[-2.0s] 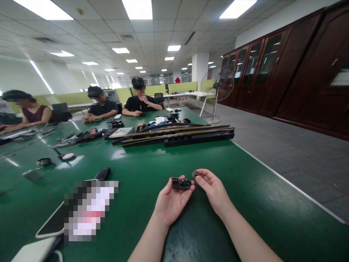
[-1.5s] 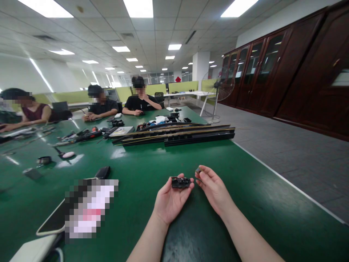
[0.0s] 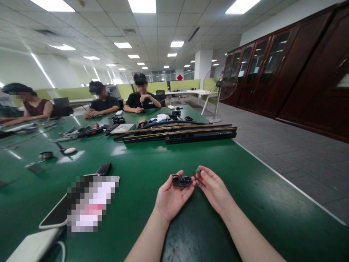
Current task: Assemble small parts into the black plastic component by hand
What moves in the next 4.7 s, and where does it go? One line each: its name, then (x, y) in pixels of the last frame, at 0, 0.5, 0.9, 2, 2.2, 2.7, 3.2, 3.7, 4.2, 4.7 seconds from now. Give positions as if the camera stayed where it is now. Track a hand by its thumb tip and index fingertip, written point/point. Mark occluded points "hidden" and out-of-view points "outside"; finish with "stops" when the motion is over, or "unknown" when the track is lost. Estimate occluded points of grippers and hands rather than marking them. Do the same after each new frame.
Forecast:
black plastic component: (182, 180) (184, 182) (183, 185) (183, 183) (183, 187) (182, 187) stops
small gray metal part: (198, 170) (194, 174) (184, 185) (180, 182) (183, 184) (183, 185) (183, 187) (184, 188) (184, 187) (187, 183)
left hand: (174, 175)/(184, 173) (175, 176)/(185, 174) (177, 176)/(182, 177) (172, 176)/(175, 174) (173, 184)/(177, 179) (176, 193)/(177, 183) (178, 194)/(179, 184) stops
right hand: (202, 172)/(201, 168) (195, 178)/(195, 171) (186, 188)/(182, 183) (188, 188)/(184, 178) (188, 190)/(184, 179) (190, 190)/(186, 179) (187, 192)/(183, 185) (187, 194)/(184, 188) (187, 192)/(184, 187) (188, 185)/(187, 180)

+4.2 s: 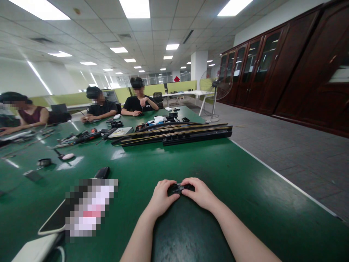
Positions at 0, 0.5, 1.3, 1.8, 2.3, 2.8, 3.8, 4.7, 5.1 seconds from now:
small gray metal part: (181, 187) (183, 182) (189, 172) (192, 170) (194, 169) (196, 168) (186, 175) (181, 188) (181, 185)
right hand: (184, 192)/(180, 186) (185, 185)/(184, 179) (191, 174)/(190, 169) (194, 171)/(193, 168) (196, 169)/(195, 168) (198, 168)/(197, 167) (188, 177)/(187, 171) (184, 193)/(179, 187) (186, 192)/(180, 180)

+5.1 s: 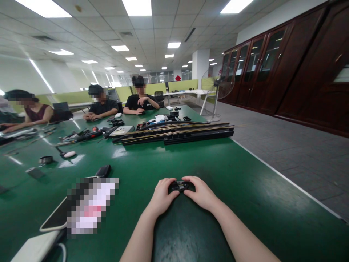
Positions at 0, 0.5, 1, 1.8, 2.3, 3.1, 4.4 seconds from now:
right hand: (186, 192)/(181, 179) (185, 188)/(183, 178) (186, 187)/(185, 176) (186, 184)/(184, 174) (186, 183)/(185, 173) (185, 184)/(185, 175) (184, 191)/(181, 186)

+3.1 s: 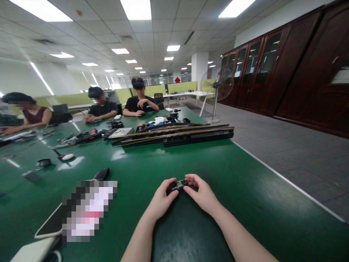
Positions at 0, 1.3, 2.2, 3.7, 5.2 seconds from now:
small gray metal part: (180, 184) (181, 188) (191, 175) (197, 171) (193, 172)
right hand: (185, 187)/(185, 177) (184, 194)/(181, 189) (192, 176)/(193, 173) (200, 172)/(198, 170) (195, 174)/(193, 170)

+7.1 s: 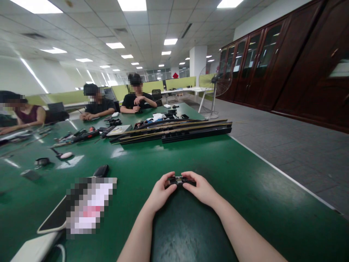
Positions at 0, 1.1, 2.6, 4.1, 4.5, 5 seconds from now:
small gray metal part: (179, 180) (179, 180) (179, 179) (181, 180) (183, 176) (189, 170)
right hand: (184, 185)/(181, 175) (184, 183)/(181, 175) (184, 181)/(181, 176) (183, 186)/(180, 180) (184, 179)/(184, 173) (190, 171)/(190, 168)

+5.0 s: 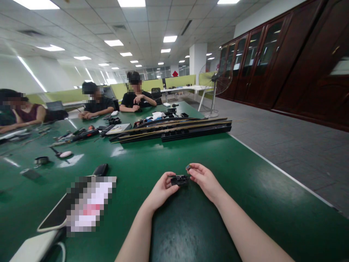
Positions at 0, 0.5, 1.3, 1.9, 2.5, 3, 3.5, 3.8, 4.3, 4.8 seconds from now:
small gray metal part: (188, 168) (192, 164) (195, 163) (195, 163) (187, 169) (180, 180) stops
right hand: (190, 170)/(190, 167) (194, 166)/(194, 162) (197, 165)/(196, 162) (198, 165)/(197, 162) (188, 172)/(187, 166) (183, 185)/(178, 180) (183, 186)/(178, 181) (183, 186)/(178, 176) (185, 183)/(182, 172) (184, 182)/(180, 172)

